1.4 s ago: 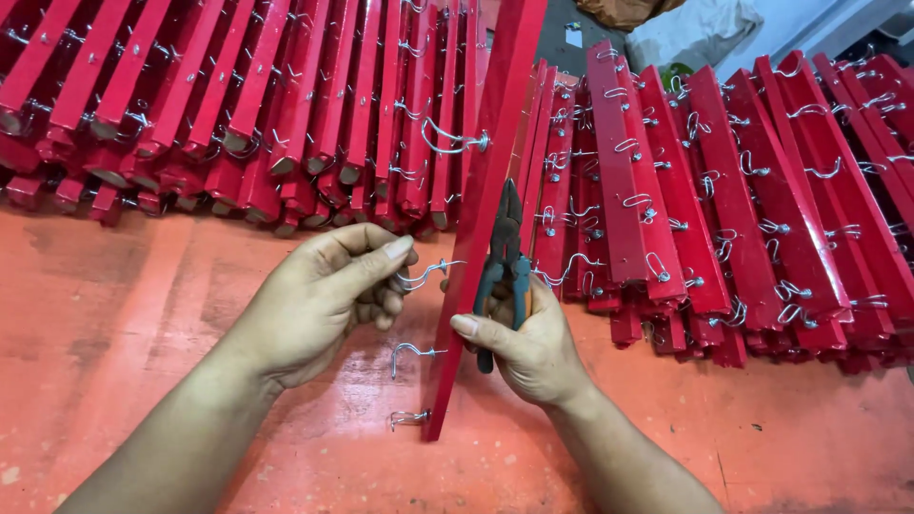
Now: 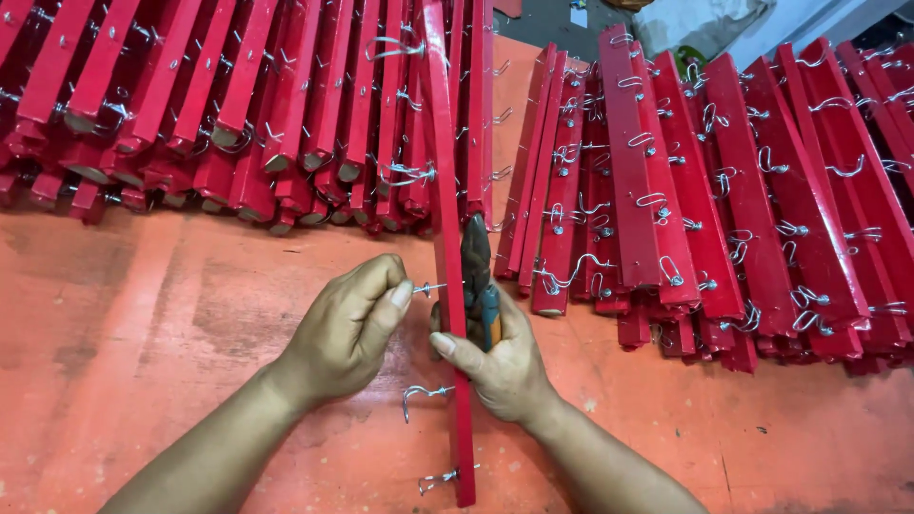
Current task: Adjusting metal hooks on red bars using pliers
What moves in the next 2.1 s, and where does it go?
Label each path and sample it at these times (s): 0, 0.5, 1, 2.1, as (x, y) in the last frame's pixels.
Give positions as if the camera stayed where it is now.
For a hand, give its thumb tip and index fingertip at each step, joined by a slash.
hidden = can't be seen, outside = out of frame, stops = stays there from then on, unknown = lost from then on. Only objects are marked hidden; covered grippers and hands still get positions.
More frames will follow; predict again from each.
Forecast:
red bar with metal hooks: (450, 250) (454, 260) (448, 255) (432, 269)
pliers with blue and orange handles: (478, 278) (478, 274) (476, 274) (455, 289)
left hand: (402, 284)/(395, 311) (379, 251)/(393, 239) (381, 257)/(396, 259) (371, 248)/(431, 256)
right hand: (435, 337)/(447, 304) (435, 326)/(438, 300) (436, 333)/(441, 299) (420, 357)/(424, 299)

